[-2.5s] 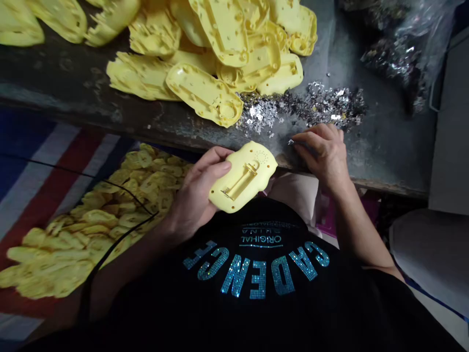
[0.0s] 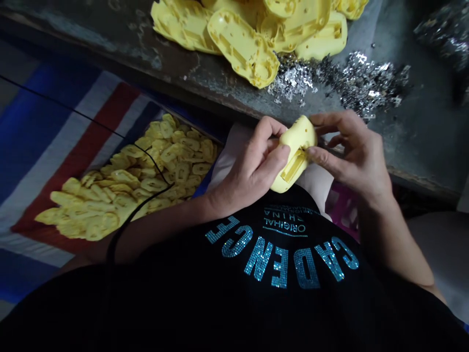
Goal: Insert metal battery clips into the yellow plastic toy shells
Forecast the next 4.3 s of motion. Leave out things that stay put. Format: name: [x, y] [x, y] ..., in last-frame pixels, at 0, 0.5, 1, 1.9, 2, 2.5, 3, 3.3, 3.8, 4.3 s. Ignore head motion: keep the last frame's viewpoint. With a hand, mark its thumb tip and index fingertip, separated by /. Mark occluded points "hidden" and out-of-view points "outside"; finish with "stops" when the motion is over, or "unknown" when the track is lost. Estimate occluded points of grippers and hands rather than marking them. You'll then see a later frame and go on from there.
yellow plastic toy shell: [295, 154] [318, 151] [316, 154] [323, 152] [329, 156] [329, 158] [272, 137] [266, 127] [263, 129] [266, 132]
left hand: [298, 145]/[287, 142] [321, 182]/[319, 142] [312, 181]/[321, 156] [317, 179]/[313, 154] [320, 184]/[320, 153] [316, 178]/[323, 164] [274, 149]/[284, 113] [259, 131]/[284, 123] [252, 98]/[291, 124] [255, 101]/[293, 127]
right hand: [305, 152]/[307, 128] [315, 156]/[327, 123] [307, 166]/[325, 123] [330, 167]/[358, 124] [338, 176]/[365, 132] [333, 172]/[377, 137] [338, 102]/[334, 92] [327, 101]/[322, 107] [336, 103]/[331, 105] [322, 105]/[321, 113]

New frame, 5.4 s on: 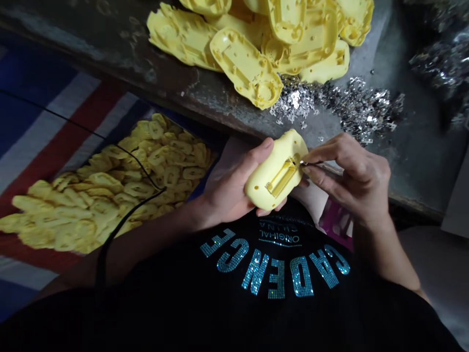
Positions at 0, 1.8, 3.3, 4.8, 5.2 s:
yellow plastic toy shell: [277, 171] [328, 195] hidden hidden hidden
yellow plastic toy shell: [246, 67] [246, 67] [250, 46] [308, 179] [304, 183]
left hand: [283, 140]/[302, 170] [331, 237]/[332, 167] [187, 153]/[180, 132] [302, 177]/[283, 179] [296, 183]/[275, 185]

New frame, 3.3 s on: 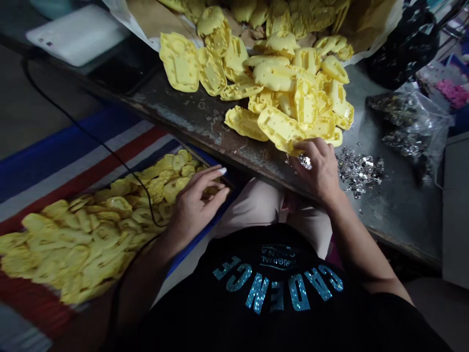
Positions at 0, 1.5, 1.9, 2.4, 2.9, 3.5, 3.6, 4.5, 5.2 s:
yellow plastic toy shell: [283, 130] [326, 218] [323, 221] [324, 219] [330, 225] [347, 251] [349, 254] [319, 206] [294, 206]
left hand: [226, 190]/[223, 174] [318, 216]/[303, 216] [314, 220]/[297, 220] [314, 213]/[298, 215] [322, 238]/[307, 233] [333, 307]/[349, 229] [328, 303]/[355, 233] [316, 221]/[308, 210] [291, 201]/[289, 182]
right hand: [293, 156]/[292, 151] [347, 218]/[347, 217] [343, 218]/[340, 215] [344, 221]/[338, 215] [340, 216]/[340, 202] [354, 238]/[359, 222] [354, 243]/[362, 226] [331, 223]/[334, 210] [334, 197]/[332, 195]

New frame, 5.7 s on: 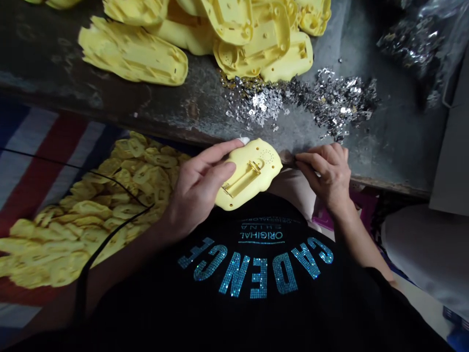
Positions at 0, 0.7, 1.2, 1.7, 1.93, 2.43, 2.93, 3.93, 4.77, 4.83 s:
yellow plastic toy shell: [248, 174] [259, 183] [261, 192] [266, 196] [265, 195] [267, 195] [271, 192] [280, 187] [275, 184] [274, 183]
small metal battery clip: [294, 158] [287, 180] [273, 192] [276, 191] [275, 191] [275, 191] [273, 190] hidden hidden hidden
left hand: [239, 161]/[243, 144] [246, 168]/[261, 151] [256, 186]/[266, 158] [263, 188]/[270, 157] [266, 188]/[269, 157] [262, 186]/[269, 159] unknown
right hand: [299, 159]/[296, 158] [290, 181]/[293, 179] [279, 194]/[279, 188] [281, 196]/[287, 187] [282, 193]/[289, 189] [280, 189]/[286, 184] [277, 190]/[289, 184] [285, 190]/[297, 166] [279, 185]/[290, 162] [278, 186]/[288, 163]

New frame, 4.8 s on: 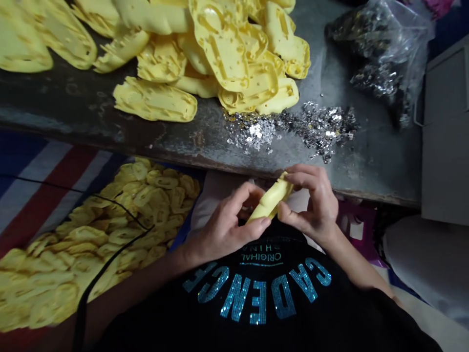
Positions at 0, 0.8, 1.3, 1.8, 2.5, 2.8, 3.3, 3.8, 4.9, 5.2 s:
yellow plastic toy shell: [270, 200] [242, 196] [241, 196] [241, 197] [243, 199] [244, 195] [250, 198] [253, 209] [259, 208] [260, 212]
small metal battery clip: hidden [312, 156] [295, 166] hidden hidden hidden hidden hidden hidden hidden
small metal battery clip: hidden hidden hidden hidden hidden [291, 152] [278, 184] [267, 202] stops
left hand: [270, 220]/[266, 203] [229, 166]/[263, 179] [228, 169]/[263, 180] [228, 170]/[263, 180] [230, 170]/[266, 183] [226, 165]/[268, 181] [235, 168]/[275, 184] [239, 176]/[280, 189] [241, 176]/[284, 178] [246, 178]/[288, 185]
right hand: [274, 203]/[280, 183] [315, 159]/[312, 156] [297, 167]/[297, 168] [289, 147]/[290, 149] [293, 147]/[290, 149] [296, 151]/[295, 151] [282, 188]/[279, 186] [275, 207]/[270, 207] [284, 210]/[265, 209] [286, 211]/[267, 211]

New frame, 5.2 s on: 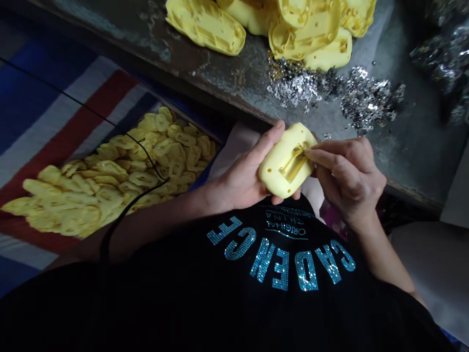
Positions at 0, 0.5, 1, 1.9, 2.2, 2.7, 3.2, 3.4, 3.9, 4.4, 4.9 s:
yellow plastic toy shell: [289, 160] [294, 157] [336, 152] [328, 158] [322, 157] [192, 137] hidden hidden hidden hidden hidden
yellow plastic toy shell: [295, 9] [295, 9] [295, 9] [295, 9] [295, 9] [295, 9] outside outside [313, 150] [283, 156] [286, 148]
left hand: [289, 114]/[321, 142] [301, 121]/[316, 135] [331, 173]/[330, 147] [316, 199]/[334, 147] [310, 197]/[323, 150] [191, 157]/[175, 135] [211, 133]/[210, 118] [251, 108]/[248, 89] [310, 136]/[297, 128] [291, 146]/[285, 141] [291, 140]/[287, 128]
right hand: [316, 163]/[300, 155] [307, 160]/[308, 125] [322, 163]/[347, 126] [337, 181]/[373, 121] [331, 172]/[369, 116] [307, 76]/[310, 49] outside [365, 18]/[356, 41] [344, 160]/[333, 159] [331, 145]/[330, 145] [323, 147]/[322, 144]

